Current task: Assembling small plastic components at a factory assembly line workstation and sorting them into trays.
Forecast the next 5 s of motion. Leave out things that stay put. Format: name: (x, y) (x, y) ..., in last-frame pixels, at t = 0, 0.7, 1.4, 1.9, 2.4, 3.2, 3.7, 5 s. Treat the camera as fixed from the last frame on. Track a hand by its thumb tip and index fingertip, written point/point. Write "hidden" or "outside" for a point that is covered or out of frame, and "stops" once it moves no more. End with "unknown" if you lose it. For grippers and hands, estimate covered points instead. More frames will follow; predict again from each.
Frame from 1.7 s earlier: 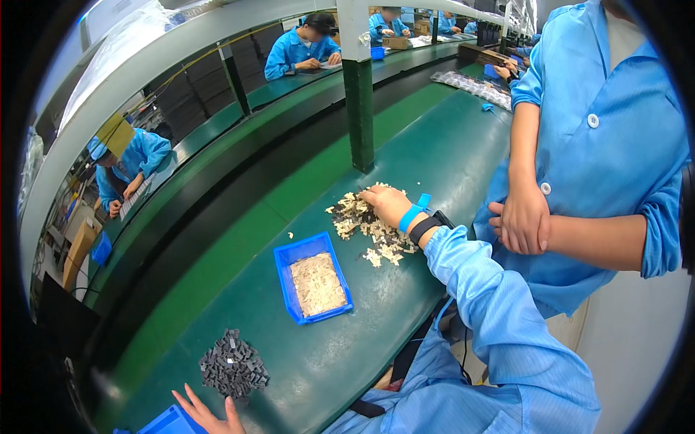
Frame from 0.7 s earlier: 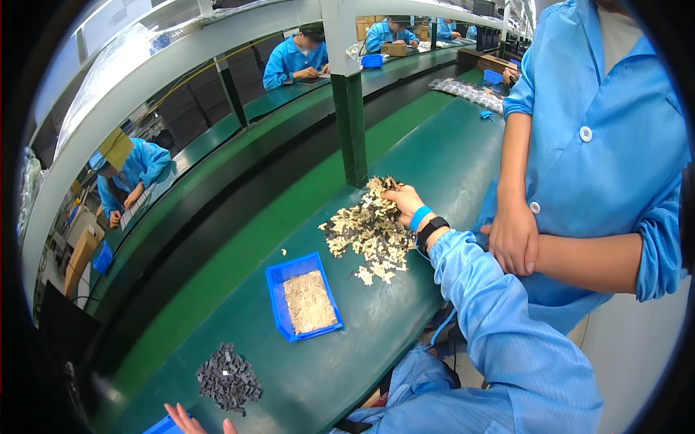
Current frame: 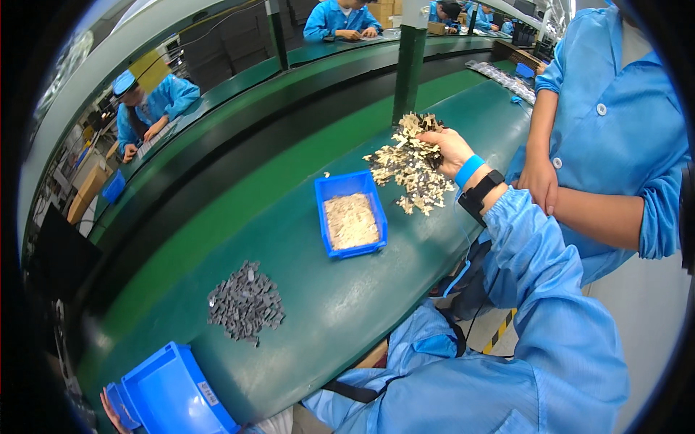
large blue plastic tray: (174, 396) (179, 405) outside outside outside outside outside outside
handful of beige and black pieces: (418, 139) (173, 321) (148, 395) (150, 404) (142, 412) stops
left hand: (169, 433)/outside outside outside outside outside outside outside outside
right hand: (418, 133)/(413, 130) (182, 295)/(173, 288) (154, 381)/(150, 378) (150, 393)/(150, 389) (140, 390)/(142, 389) (216, 379)/(206, 359) (197, 372)/(194, 368) (218, 419)/(217, 419)

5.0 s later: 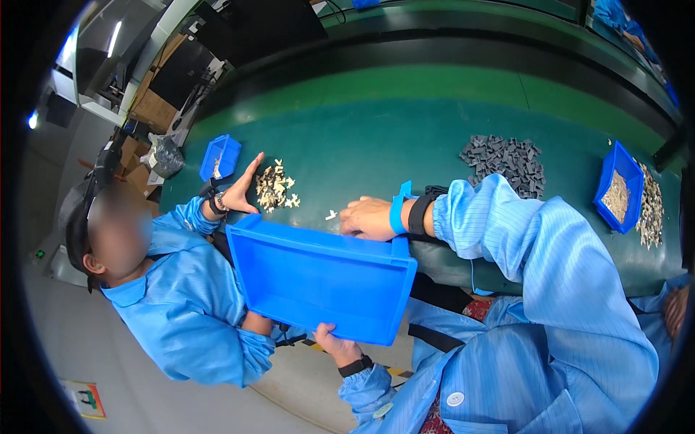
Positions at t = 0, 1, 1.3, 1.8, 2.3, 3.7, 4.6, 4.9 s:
large blue plastic tray: (323, 282) (270, 299) (275, 272) (345, 167) (359, 171) (378, 164) (370, 171) (368, 174)
clear plastic bag with white label: hidden (384, 180) (431, 169) stops
left hand: (330, 326)/(321, 310) (251, 364)/(253, 342) (235, 330)/(241, 305) (291, 176)/(299, 157) (333, 151)/(337, 140) (326, 160)/(330, 163) (358, 218)/(337, 206) (351, 223)/(335, 213)
right hand: (356, 242)/(351, 240) (392, 121)/(382, 114) (406, 112)/(392, 100) (506, 294)/(504, 282) (559, 294)/(565, 258) (415, 201)/(428, 182) (526, 199)/(525, 168) (474, 180)/(473, 148)

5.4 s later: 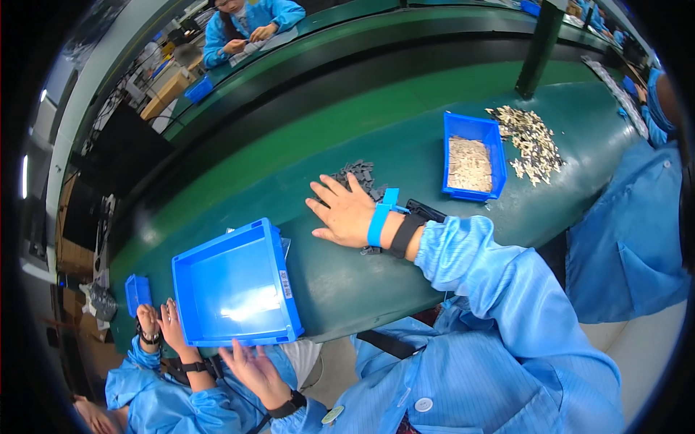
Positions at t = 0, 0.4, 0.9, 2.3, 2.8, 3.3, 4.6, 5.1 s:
small blue bin of beige parts: (474, 158) (474, 158) (474, 158) (469, 175) (456, 159) (467, 146) stops
left hand: (234, 341)/(217, 337) (379, 281)/(313, 243) (373, 219)/(329, 183) (450, 202)/(404, 154) (433, 177)/(404, 137) (446, 157)/(424, 120) (456, 163)/(429, 141) (457, 164)/(430, 142)
right hand: (320, 229)/(315, 197) (324, 208)/(320, 179) (353, 217)/(350, 185) (512, 174)/(507, 154) (468, 145)/(470, 115) (509, 200)/(500, 159) (526, 162)/(522, 132) (528, 151)/(527, 138)

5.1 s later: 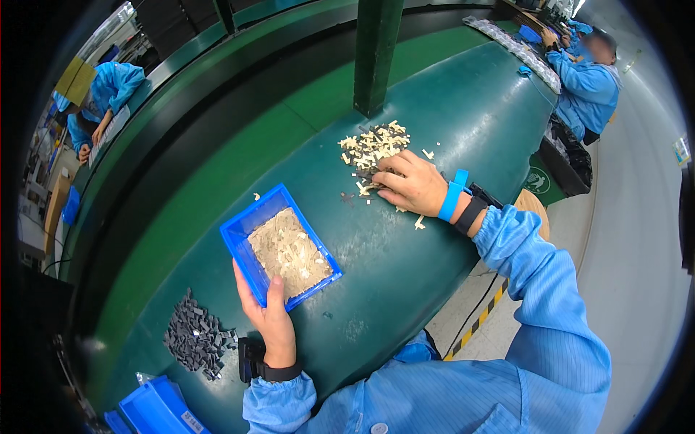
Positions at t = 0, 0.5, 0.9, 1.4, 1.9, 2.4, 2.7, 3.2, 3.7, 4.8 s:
handful of beige and black pieces: (386, 171) (391, 150) (415, 116) (421, 136) (318, 299) (272, 334) (276, 332) (283, 340) (301, 322) (282, 328)
left hand: (273, 278)/(240, 254) (274, 277)/(241, 253) (276, 277)/(240, 253) (289, 267)/(238, 242) (335, 366)/(237, 363) (316, 372)/(241, 349) (316, 369)/(237, 344) (328, 351)/(252, 313) (324, 331)/(277, 296) (328, 332)/(303, 305)
right hand: (384, 194)/(377, 180) (392, 148)/(389, 139) (408, 113)/(406, 109) (409, 120)/(410, 120) (290, 276)/(292, 270) (257, 323)/(257, 314) (267, 323)/(264, 304) (294, 335)/(270, 305) (313, 305)/(288, 303) (409, 236)/(408, 225)

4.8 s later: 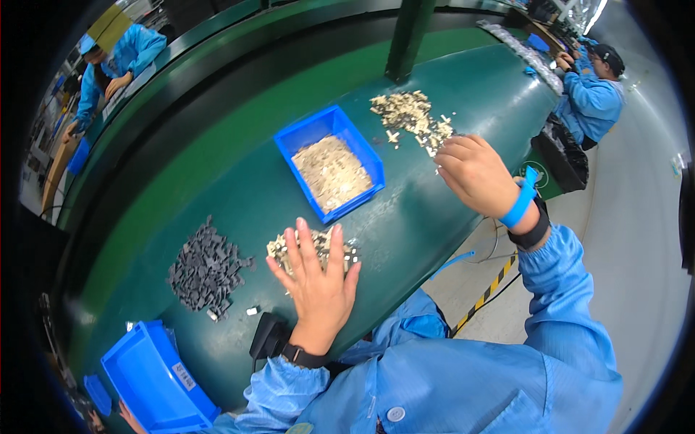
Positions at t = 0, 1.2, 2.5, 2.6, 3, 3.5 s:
left hand: (353, 267)/(337, 227) (344, 266)/(321, 236) (351, 250)/(339, 229) (343, 251)/(338, 240) (342, 252)/(338, 256) (340, 249)/(333, 240)
right hand: (440, 169)/(438, 161) (396, 132)/(402, 109) (492, 153)/(483, 152) (469, 176)/(464, 184) (426, 217)/(422, 216) (418, 213)/(417, 209)

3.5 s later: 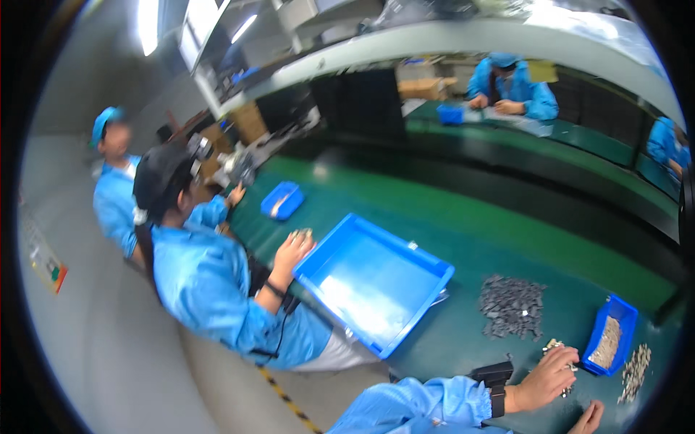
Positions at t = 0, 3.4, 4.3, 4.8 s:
left hand: (567, 380)/(571, 372) (300, 254)/(306, 243) (368, 296)/(374, 281) (508, 383)/(524, 369)
right hand: (592, 406)/(592, 404) (592, 406)/(596, 401) (550, 372)/(561, 365) (552, 366)/(554, 363)

